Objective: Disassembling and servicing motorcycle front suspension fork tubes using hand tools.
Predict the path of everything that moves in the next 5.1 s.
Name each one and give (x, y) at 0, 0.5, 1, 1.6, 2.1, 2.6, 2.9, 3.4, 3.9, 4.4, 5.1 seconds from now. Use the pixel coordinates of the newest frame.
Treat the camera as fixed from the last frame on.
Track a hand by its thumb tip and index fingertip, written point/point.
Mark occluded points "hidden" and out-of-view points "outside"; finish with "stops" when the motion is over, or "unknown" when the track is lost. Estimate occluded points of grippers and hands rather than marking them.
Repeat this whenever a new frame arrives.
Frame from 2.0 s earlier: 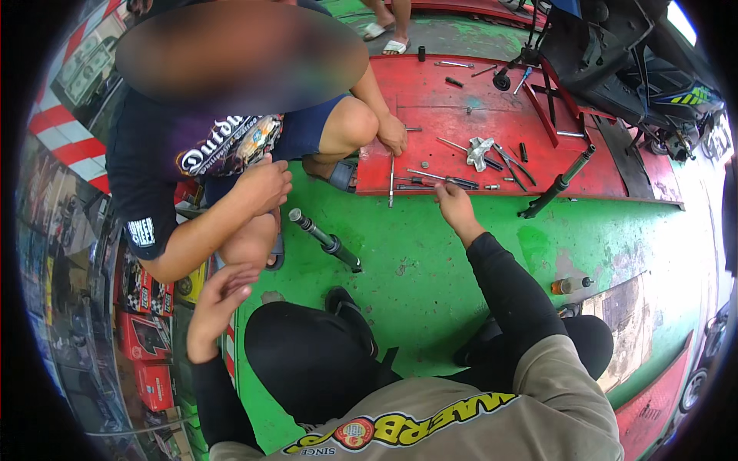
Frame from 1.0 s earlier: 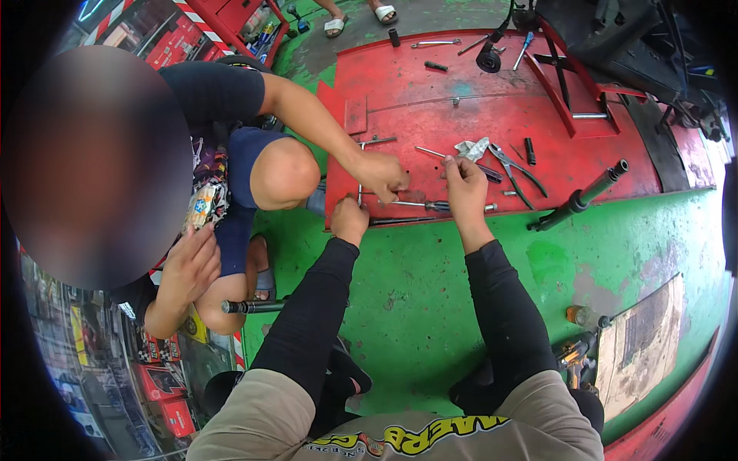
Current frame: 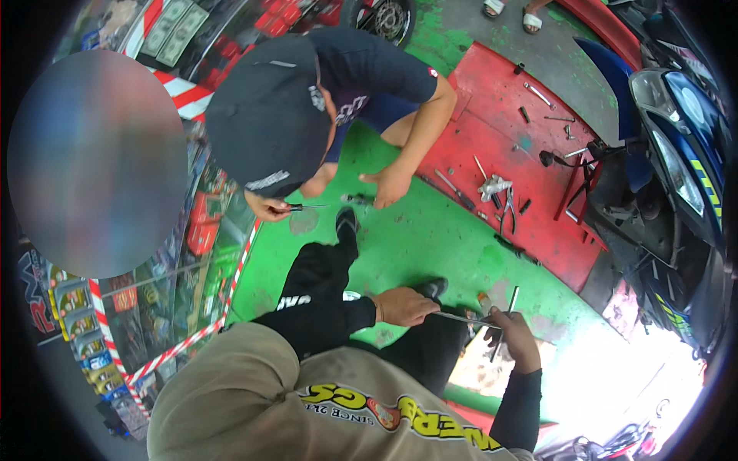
steel T-handle socket wrench: (464, 319) (419, 323) (367, 270) (376, 247) (385, 279) (400, 289) (395, 289) stops
left hand: (423, 318)/(434, 311) (387, 290)/(384, 270) (357, 244)/(362, 244) (365, 227)/(376, 235) (398, 261)/(401, 266) (409, 268)/(414, 272) (411, 274)/(413, 279) (417, 269)/(417, 275) (414, 272)/(412, 273) stops
right hand: (494, 310)/(487, 325) (441, 347)/(447, 353) (353, 297)/(370, 294) (365, 261)/(381, 257) (361, 290)/(373, 287) (372, 303)/(388, 305) (363, 305)/(379, 308) (376, 300)/(386, 304) (375, 289)/(389, 295) (375, 289)/(389, 295) (366, 289)/(380, 294)

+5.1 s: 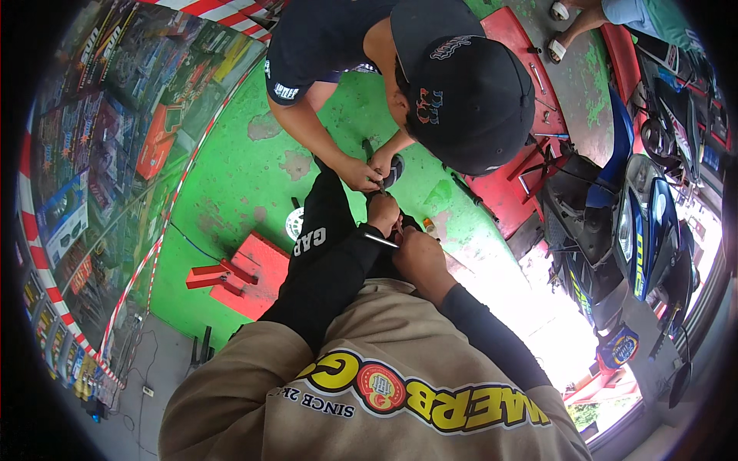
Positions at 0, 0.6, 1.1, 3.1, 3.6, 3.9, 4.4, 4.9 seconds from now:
steel T-handle socket wrench: (395, 224) (394, 224) (392, 227) (380, 227) (378, 225) (384, 221) (380, 219) (388, 226)
left hand: (394, 205)/(394, 209) (393, 201)/(391, 207) (391, 199)/(388, 206) (396, 205)/(393, 221) (386, 202)/(380, 223) (390, 202)/(386, 203) (393, 179)/(384, 167) (369, 195)/(363, 204)
right hand: (399, 240)/(407, 243) (397, 238)/(405, 244) (394, 245)/(402, 243) (391, 239)/(396, 241) (384, 239)/(387, 240) (388, 239)/(390, 241) (383, 236)/(387, 235) (375, 238)/(380, 238)

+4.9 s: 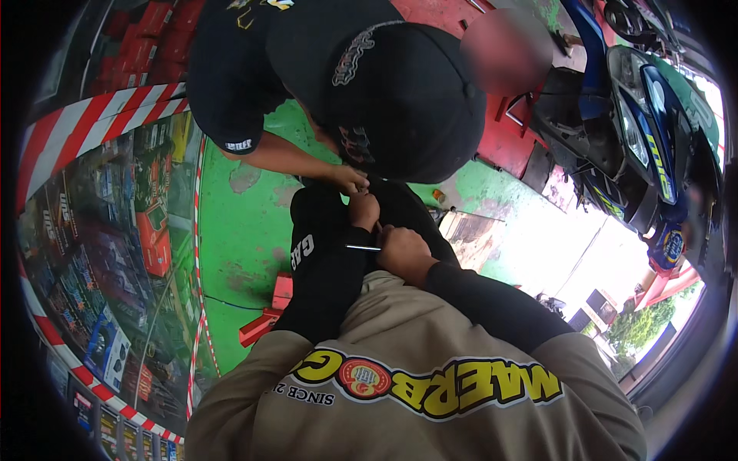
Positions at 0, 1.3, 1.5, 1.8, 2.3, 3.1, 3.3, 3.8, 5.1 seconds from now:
steel T-handle socket wrench: (378, 226) (367, 231) (385, 237) (430, 224) (426, 192) (423, 204) stops
motorcycle front fork tube: (329, 171) (329, 171) (329, 171) (329, 171) (329, 171) (336, 169) (332, 168) (372, 166) (370, 167)
left hand: (348, 201)/(347, 212) (355, 199)/(353, 186) (346, 198)/(354, 196) (308, 208)/(309, 208) (346, 196)/(338, 184) (328, 197)/(319, 187) (321, 195)/(313, 188) (367, 183)/(361, 176) (345, 208)/(338, 198)
right hand: (365, 255)/(372, 250) (381, 258)/(389, 258) (402, 269)/(406, 268) (426, 264)/(440, 254) (413, 235)/(428, 225) (409, 250)/(423, 241) (407, 251)/(422, 242) (399, 250)/(414, 242) (404, 255)/(420, 243)

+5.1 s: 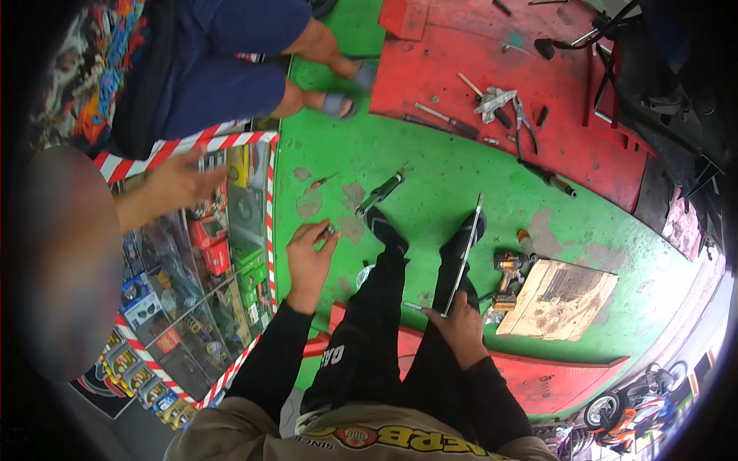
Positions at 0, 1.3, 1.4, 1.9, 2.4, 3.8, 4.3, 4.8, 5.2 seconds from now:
steel T-handle socket wrench: (466, 256) (464, 265) (464, 265) (463, 266) (458, 272) (388, 255) (388, 248) stops
left hand: (336, 237)/(328, 224) (362, 220)/(355, 210) (362, 220)/(356, 210) (363, 220)/(356, 211) (340, 244)/(332, 235) (440, 240)/(436, 242) (431, 229)/(426, 231) (432, 229)/(428, 234) (427, 235)/(422, 237)
right hand: (425, 315)/(458, 306) (420, 320)/(454, 314) (421, 320)/(455, 314) (420, 321)/(452, 315) (422, 331)/(456, 322) (337, 306)/(361, 310) (338, 289)/(362, 287) (333, 284)/(355, 285) (333, 280)/(356, 280)

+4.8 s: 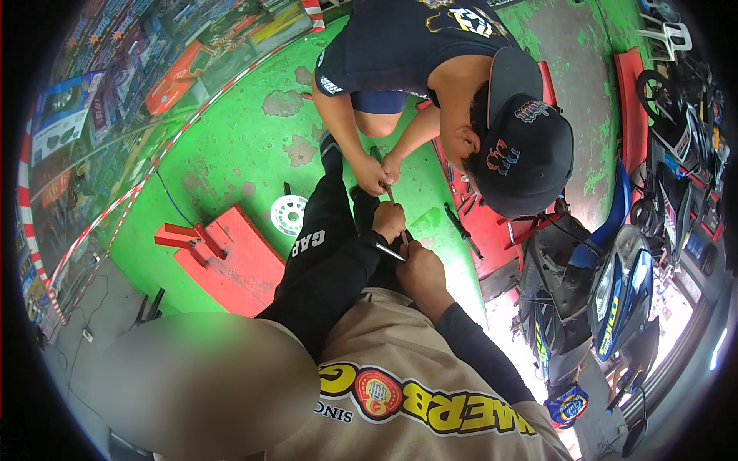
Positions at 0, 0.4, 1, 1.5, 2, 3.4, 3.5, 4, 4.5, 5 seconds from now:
left hand: (405, 222)/(400, 222) (404, 225)/(399, 224) (401, 214)/(397, 217) (400, 209)/(396, 214) (395, 206)/(392, 210) (390, 199)/(387, 204) (390, 202)/(387, 201) (388, 198)/(385, 200) (389, 201)/(386, 207) (390, 204)/(386, 210)

